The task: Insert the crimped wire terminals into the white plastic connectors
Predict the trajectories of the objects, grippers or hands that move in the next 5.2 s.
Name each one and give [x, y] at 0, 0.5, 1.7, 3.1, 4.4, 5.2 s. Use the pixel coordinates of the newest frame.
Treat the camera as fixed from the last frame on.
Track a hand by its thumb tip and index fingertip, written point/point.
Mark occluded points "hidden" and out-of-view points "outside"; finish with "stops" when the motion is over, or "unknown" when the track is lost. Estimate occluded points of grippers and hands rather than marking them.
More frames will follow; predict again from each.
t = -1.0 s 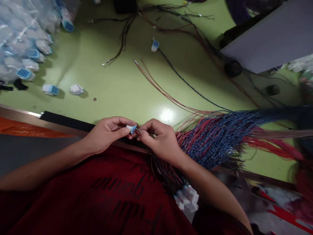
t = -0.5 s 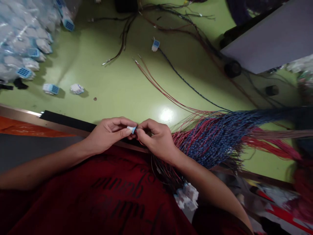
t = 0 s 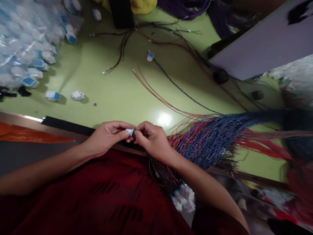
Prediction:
white and blue plastic connector: [130, 132] [144, 122] [142, 105] [144, 104] [144, 106] [144, 108]
thin dark crimped wire: [134, 132] [147, 124] [152, 115] hidden hidden hidden
thin red crimped wire: hidden hidden [166, 101] [155, 106] [152, 107] [149, 109]
left hand: [132, 133]/[134, 128] [146, 123]/[149, 119] [145, 104]/[145, 102] [147, 102]/[147, 102] [146, 104]/[146, 103] [147, 107]/[148, 107]
right hand: [136, 132]/[136, 135] [148, 123]/[148, 127] [161, 98]/[158, 102] [158, 106]/[156, 108] [154, 108]/[152, 110] [149, 109]/[147, 112]

